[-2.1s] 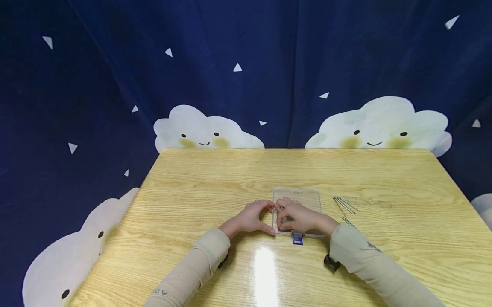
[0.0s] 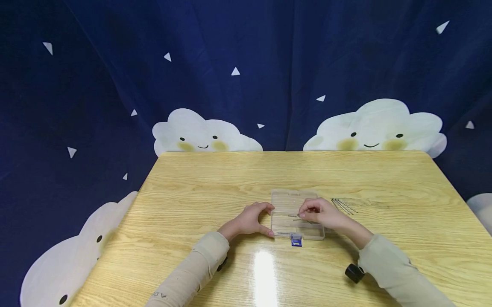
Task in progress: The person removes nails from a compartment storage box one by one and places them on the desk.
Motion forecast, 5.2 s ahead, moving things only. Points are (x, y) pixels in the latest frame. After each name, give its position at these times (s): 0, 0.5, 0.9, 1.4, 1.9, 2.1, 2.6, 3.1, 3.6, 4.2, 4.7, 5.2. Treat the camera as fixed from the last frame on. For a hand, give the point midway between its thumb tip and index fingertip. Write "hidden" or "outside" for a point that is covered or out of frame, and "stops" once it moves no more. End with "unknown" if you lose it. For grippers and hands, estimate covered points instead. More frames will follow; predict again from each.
long dark nail: (302, 217) (313, 218) (325, 218) (337, 218) (347, 223) (348, 224) (348, 226) (348, 226) (348, 226) hidden hidden hidden
right hand: (301, 216) (313, 218) (324, 218) (335, 216) (344, 216) (347, 216) (350, 221) (350, 218) (335, 212) (310, 216) (295, 221) (287, 229)

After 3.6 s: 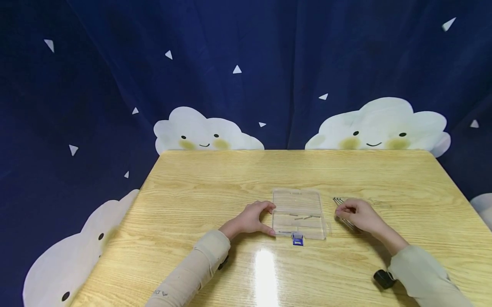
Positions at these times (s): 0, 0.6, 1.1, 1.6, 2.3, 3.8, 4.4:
right hand: (337, 212) (312, 215) (296, 220) (288, 228) (284, 232) (282, 227) (284, 222)

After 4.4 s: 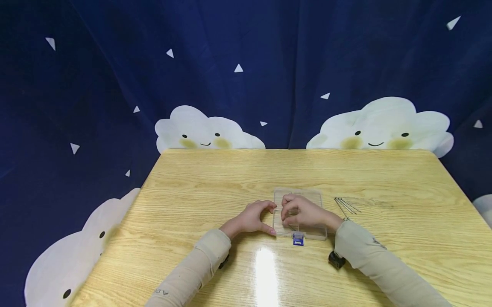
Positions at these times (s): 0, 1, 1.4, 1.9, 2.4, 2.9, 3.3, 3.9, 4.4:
long dark nail: hidden (293, 221) (300, 221) (309, 222) (324, 220) (337, 224) (345, 230) (347, 227) (349, 227)
right hand: (285, 222) (289, 211) (297, 211) (306, 211) (319, 211) (334, 215) (340, 220) (342, 219) (335, 212)

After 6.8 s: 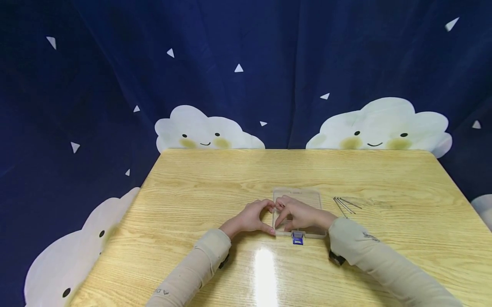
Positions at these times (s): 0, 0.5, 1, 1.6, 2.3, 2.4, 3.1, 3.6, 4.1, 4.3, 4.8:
long dark nail: hidden hidden hidden hidden (290, 225) (290, 224) (300, 222) (313, 222) (324, 223) (328, 223) (341, 227)
right hand: (281, 230) (283, 232) (284, 231) (283, 227) (284, 220) (284, 219) (294, 215) (306, 216) (318, 216) (324, 216) (336, 219)

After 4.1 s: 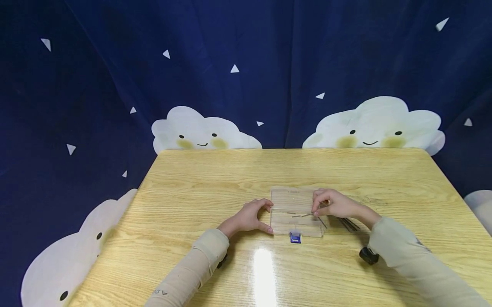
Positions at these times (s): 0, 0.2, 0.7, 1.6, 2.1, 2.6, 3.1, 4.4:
long dark nail: (321, 221) (325, 221) (337, 224) (341, 226) hidden hidden hidden hidden
right hand: (315, 215) (321, 215) (333, 217) (323, 210) (310, 215) (306, 217) (298, 216) (294, 215)

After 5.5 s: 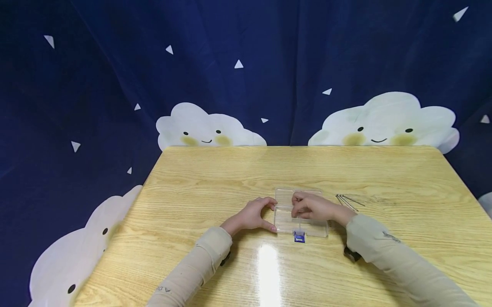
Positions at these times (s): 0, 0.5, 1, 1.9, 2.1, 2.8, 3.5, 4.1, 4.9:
small thin nail: hidden hidden hidden hidden hidden (298, 217) (312, 212) (333, 209) (356, 203)
right hand: (297, 218) (296, 217) (298, 218) (300, 220) (299, 220) (299, 218) (314, 211) (335, 209) (357, 203)

